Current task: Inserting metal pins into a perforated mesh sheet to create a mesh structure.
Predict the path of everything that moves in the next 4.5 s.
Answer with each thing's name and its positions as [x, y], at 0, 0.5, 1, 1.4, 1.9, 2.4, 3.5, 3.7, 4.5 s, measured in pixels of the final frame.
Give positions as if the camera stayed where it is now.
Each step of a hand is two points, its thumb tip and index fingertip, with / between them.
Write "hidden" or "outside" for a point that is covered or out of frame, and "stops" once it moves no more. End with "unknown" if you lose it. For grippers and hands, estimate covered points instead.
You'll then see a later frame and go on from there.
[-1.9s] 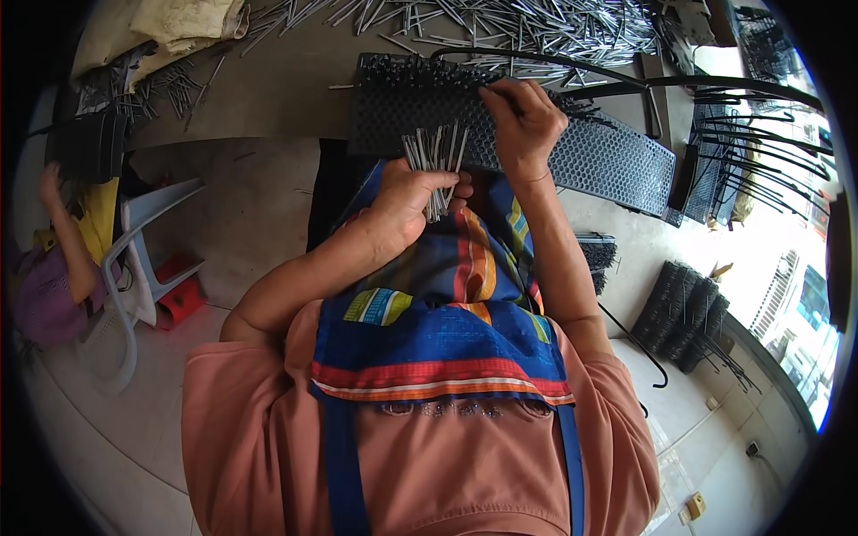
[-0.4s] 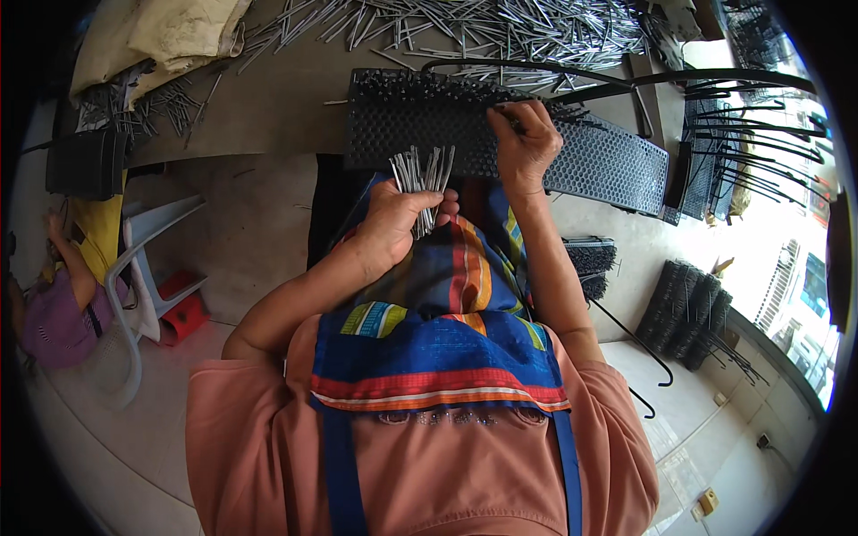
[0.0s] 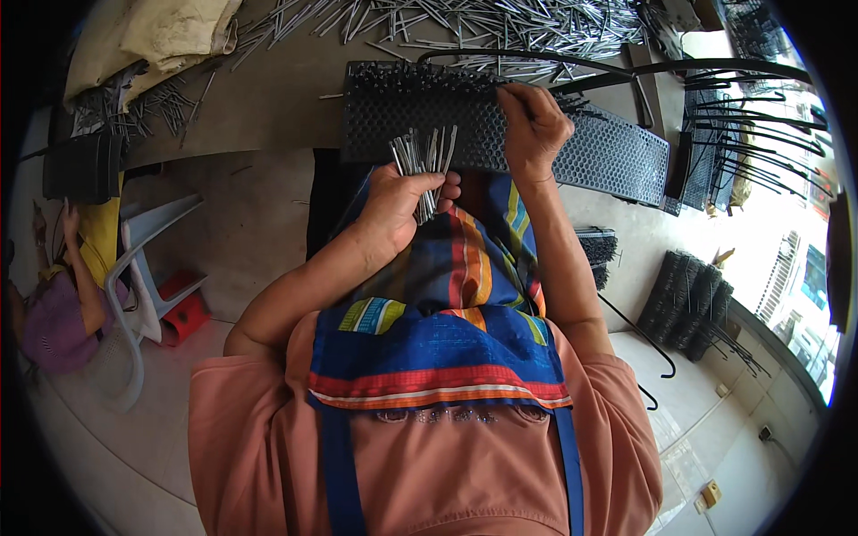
bundle of metal pins: [425, 167] [423, 169] [402, 166] [397, 164] [409, 167] [395, 164] [412, 165] [412, 182] [430, 174]
left hand: [441, 177]/[447, 168] [444, 176]/[449, 169] [421, 172]/[428, 163] [419, 168]/[424, 159] [430, 166]/[437, 160] [420, 168]/[428, 163] [436, 167]/[441, 158] [429, 191]/[438, 178] [443, 177]/[449, 168]
right hand: [503, 93]/[507, 88] [481, 116]/[483, 104] [482, 89]/[483, 85] [437, 97]/[440, 84] [446, 131]/[451, 128] [467, 119]/[467, 115] [461, 128]/[459, 129] [501, 98]/[500, 96] [450, 144]/[452, 144]

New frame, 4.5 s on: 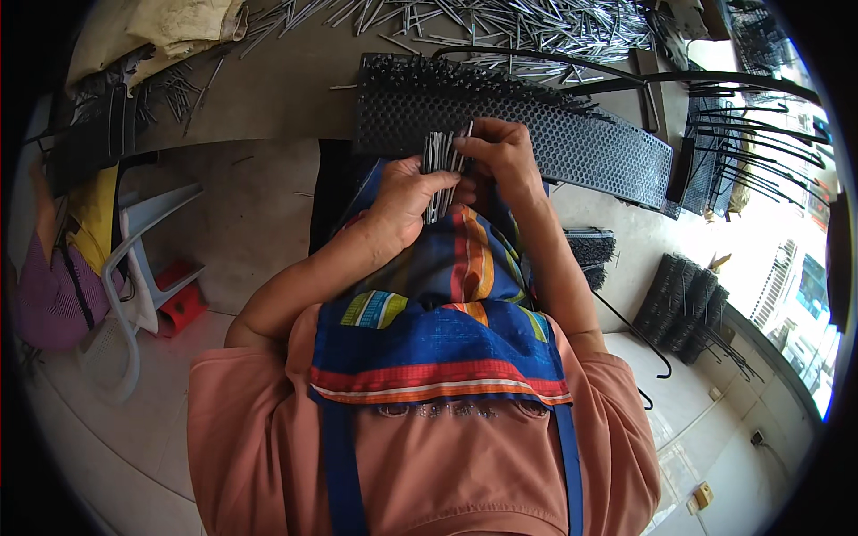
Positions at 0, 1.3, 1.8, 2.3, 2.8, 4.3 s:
bundle of metal pins: [441, 169] [450, 164] [480, 171] [478, 156] [481, 163] [487, 166]
left hand: [454, 173]/[460, 164] [464, 175]/[469, 163] [495, 181]/[504, 173] [495, 163]/[502, 161] [491, 173]/[496, 164] [498, 170]/[506, 159]
right hand: [461, 141]/[463, 140] [509, 103]/[513, 92] [499, 160]/[502, 160] [552, 128]/[552, 128] [556, 98]/[561, 94] [579, 109]/[584, 106]

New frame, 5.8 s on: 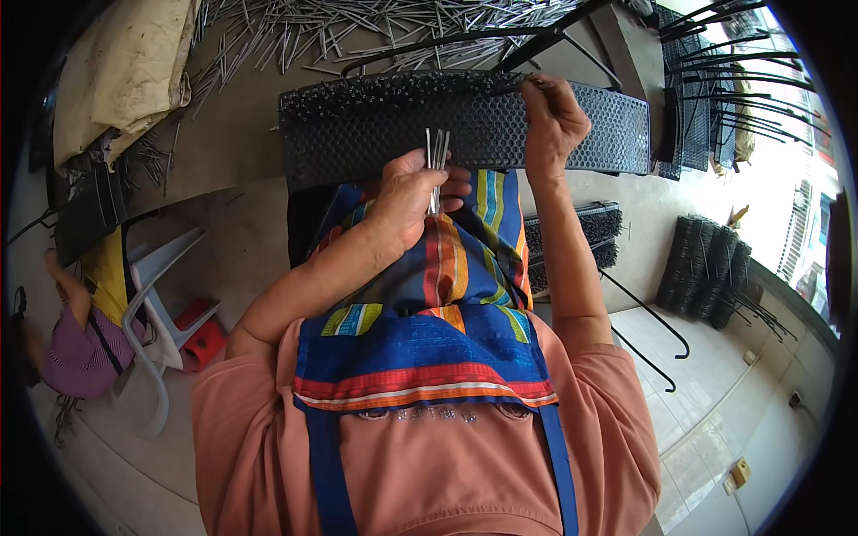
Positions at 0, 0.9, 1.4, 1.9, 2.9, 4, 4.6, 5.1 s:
bundle of metal pins: [437, 166] [430, 162] [414, 168] [418, 164] hidden hidden hidden hidden
left hand: [446, 168]/[455, 160] [440, 164]/[445, 158] [418, 168]/[430, 158] [421, 167]/[429, 155] [430, 158]/[436, 157] [245, 46]/[237, 40] outside outside
right hand: [529, 85]/[530, 79] [491, 101]/[495, 94] [478, 86]/[479, 80] [459, 93]/[457, 84] [481, 87]/[486, 83] [467, 128]/[469, 123] [464, 160]/[469, 148] [463, 152]/[468, 142]

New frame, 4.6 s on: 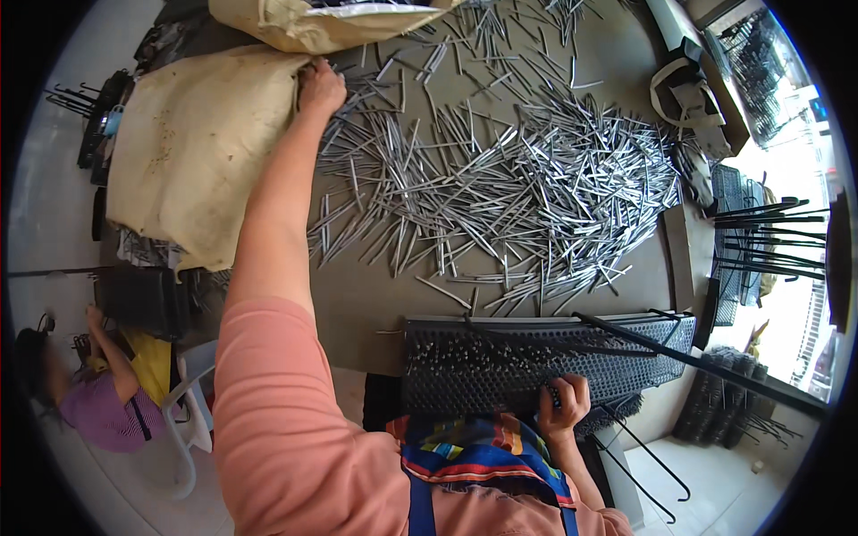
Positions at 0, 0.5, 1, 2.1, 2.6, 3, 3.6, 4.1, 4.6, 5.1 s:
bundle of metal pins: hidden hidden hidden [557, 187] [486, 120] [494, 160] [356, 186] [307, 218] [392, 216] [387, 224]
left hand: [345, 76]/[323, 60] [385, 134]/[366, 136] [500, 240]/[492, 178] [545, 198]/[551, 182] [513, 109]/[504, 107] [537, 175]/[521, 169] [380, 174]/[377, 166] [319, 251]/[315, 245] [417, 217]/[401, 198] [411, 244]/[414, 223]
right hand: [548, 389]/[556, 383] [550, 385]/[556, 379] [547, 380]/[555, 376] [542, 383]/[548, 379] [583, 255]/[576, 239] [537, 168]/[514, 172] [427, 258]/[423, 226] [367, 273]/[337, 248] [518, 211]/[518, 179] [446, 236]/[470, 201]

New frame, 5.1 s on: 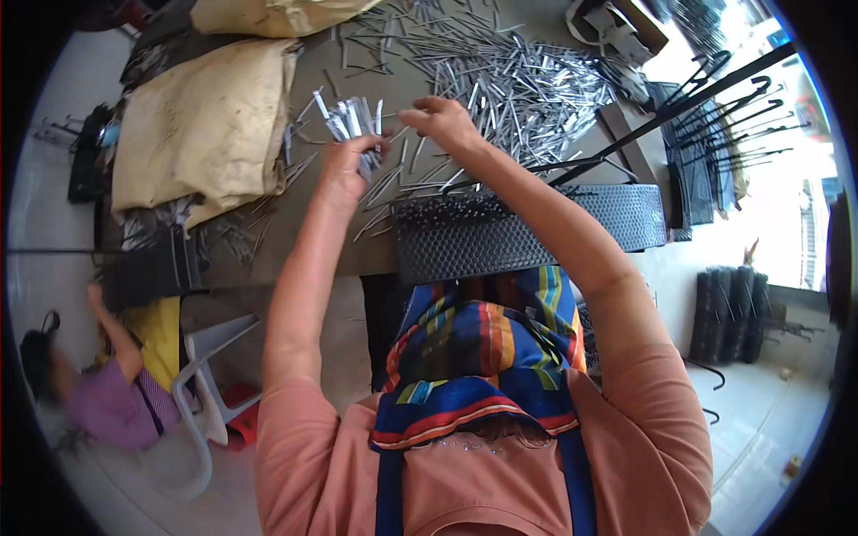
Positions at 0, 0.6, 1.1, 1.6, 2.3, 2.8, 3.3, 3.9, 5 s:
bundle of metal pins: [355, 130] [470, 326] [459, 307] [425, 314] [412, 295] [409, 297] [411, 292] stops
left hand: [376, 140]/[376, 128] [487, 348]/[491, 329] [478, 319]/[479, 301] [448, 323]/[446, 312] [431, 301]/[430, 295] [434, 301]/[434, 292] stops
right hand: [400, 124]/[416, 108] [484, 302]/[465, 289] [479, 288]/[482, 294] [468, 234]/[466, 230] [405, 232]/[406, 222] [435, 266]/[436, 267] [436, 219]/[436, 214] [423, 226]/[420, 218] [422, 226]/[412, 214]

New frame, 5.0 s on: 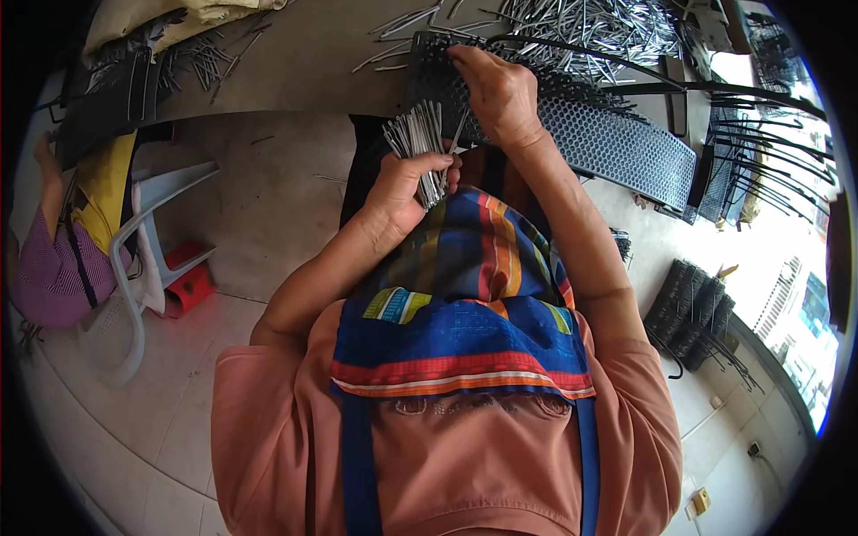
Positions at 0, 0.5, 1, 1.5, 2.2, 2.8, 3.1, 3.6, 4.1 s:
bundle of metal pins: [420, 146] [426, 149] [423, 151] [434, 152] [435, 153] [434, 153] [434, 152] [420, 142] [402, 109]
left hand: [448, 158]/[449, 144] [451, 164]/[456, 148] [453, 160]/[454, 153] [457, 167]/[460, 158] [458, 167]/[462, 160] [457, 166]/[460, 155] [455, 166]/[459, 160] [446, 158]/[449, 144] [428, 121]/[430, 106]
right hand: [457, 64]/[450, 46] [476, 115]/[473, 103] [518, 98]/[515, 95] [491, 67]/[491, 60] [489, 74]/[490, 61] [478, 74]/[479, 62] [474, 77]/[473, 66] [479, 96]/[480, 86] [475, 198]/[493, 149]

